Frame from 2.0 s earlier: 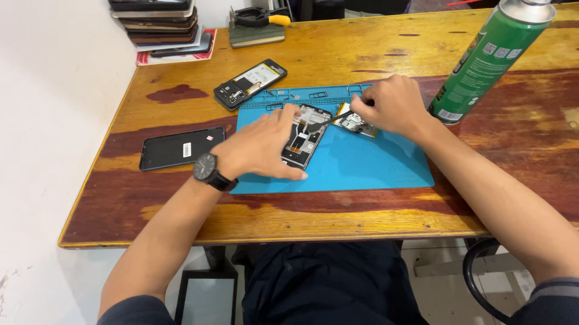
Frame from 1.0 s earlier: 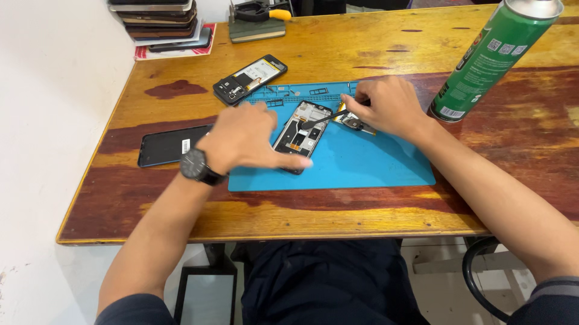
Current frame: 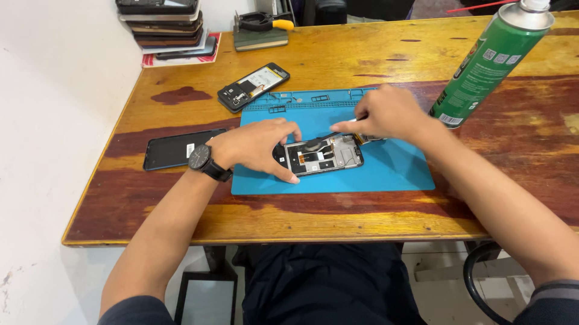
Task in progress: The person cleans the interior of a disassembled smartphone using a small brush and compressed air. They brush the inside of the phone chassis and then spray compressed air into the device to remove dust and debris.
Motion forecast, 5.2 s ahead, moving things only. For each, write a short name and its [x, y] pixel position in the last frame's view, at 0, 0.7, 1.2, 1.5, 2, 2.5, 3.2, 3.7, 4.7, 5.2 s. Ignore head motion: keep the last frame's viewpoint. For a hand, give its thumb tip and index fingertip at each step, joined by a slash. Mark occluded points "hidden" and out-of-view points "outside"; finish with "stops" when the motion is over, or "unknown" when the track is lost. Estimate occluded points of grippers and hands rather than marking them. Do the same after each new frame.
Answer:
small black brush: [338, 132] [327, 136] [328, 137] [345, 128] [345, 128] [346, 126] [322, 137] stops
right hand: [337, 133]/[365, 126] [326, 137]/[359, 133] [325, 137]/[360, 135] [342, 130]/[374, 124] [341, 130]/[378, 124] [342, 128]/[381, 124] [320, 139]/[353, 130] [321, 139]/[353, 133] [316, 140]/[345, 131] [320, 139]/[351, 131]

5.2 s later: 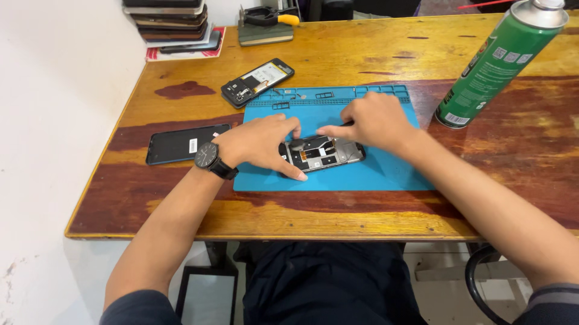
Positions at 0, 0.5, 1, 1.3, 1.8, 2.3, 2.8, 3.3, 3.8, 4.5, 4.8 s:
small black brush: [324, 135] [323, 136] [334, 132] [343, 125] [333, 128] [322, 135] [325, 132] [319, 135] [317, 136] [339, 127] [333, 131]
right hand: [323, 136]/[354, 129] [321, 136]/[354, 130] [328, 135]/[360, 128] [342, 129]/[374, 124] [328, 131]/[367, 129] [321, 135]/[350, 130] [323, 135]/[351, 126] [318, 138]/[349, 130] [317, 138]/[348, 131] [337, 128]/[376, 127] [331, 134]/[366, 128]

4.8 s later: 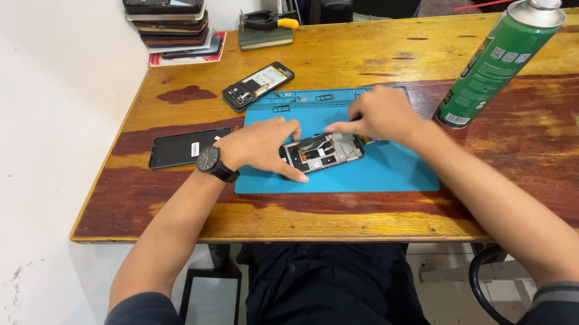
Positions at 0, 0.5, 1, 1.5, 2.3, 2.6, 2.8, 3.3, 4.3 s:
small black brush: [333, 131] [341, 124] [334, 126] [324, 131] [328, 128] [339, 124] [325, 130] [351, 128] [326, 131]
right hand: [330, 134]/[366, 127] [337, 127]/[371, 121] [331, 127]/[361, 118] [321, 132]/[348, 124] [326, 127]/[354, 118] [336, 128]/[367, 121] [326, 132]/[355, 124] [353, 130]/[387, 119] [324, 136]/[353, 128]

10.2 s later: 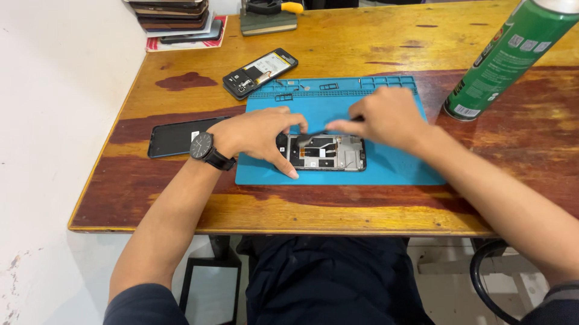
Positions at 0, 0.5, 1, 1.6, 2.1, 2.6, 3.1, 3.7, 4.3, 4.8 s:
small black brush: [331, 129] [329, 127] [322, 136] [328, 126] [321, 132] [335, 126] [348, 125] [331, 129] [327, 143] [348, 121]
right hand: [326, 136]/[356, 128] [327, 130]/[360, 123] [323, 137]/[357, 129] [325, 132]/[352, 121] [325, 129]/[355, 122] [335, 131]/[361, 120] [349, 127]/[374, 117] [329, 131]/[360, 127] [327, 145]/[352, 142] [351, 127]/[377, 117]

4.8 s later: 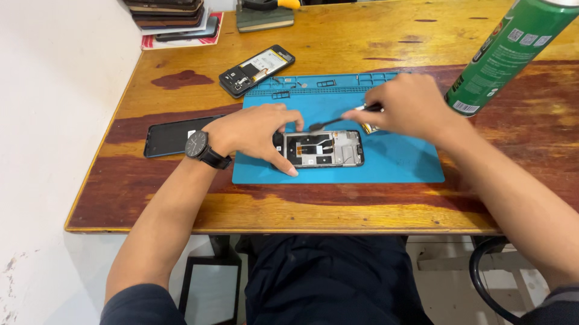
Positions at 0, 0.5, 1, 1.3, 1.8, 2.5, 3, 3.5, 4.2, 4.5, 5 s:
disassembled smartphone chassis: [318, 149] [320, 131] [325, 122] [329, 105] [330, 104] [327, 103] [321, 97] [319, 96] [316, 93] [290, 55] [274, 40]
small black brush: [346, 116] [358, 76] [341, 96] [341, 105] [357, 92] [344, 102] [341, 74] [351, 90] [342, 91] [354, 106] [322, 132]
left hand: [291, 179]/[297, 132] [296, 136]/[286, 110] [306, 131]/[295, 109] [315, 142]/[304, 98] [321, 127]/[306, 77] [321, 129]/[298, 77] [315, 123]/[286, 71] [313, 121]/[284, 69] [312, 117]/[283, 69] [289, 77]/[255, 46] [273, 57]/[240, 45]
right hand: [350, 123]/[376, 112] [364, 89]/[382, 93] [352, 135]/[367, 117] [364, 118]/[353, 95] [367, 90]/[379, 97] [355, 105]/[376, 105] [367, 75]/[369, 104] [358, 88]/[363, 99] [358, 90]/[373, 108] [367, 94]/[388, 106] [331, 131]/[344, 135]

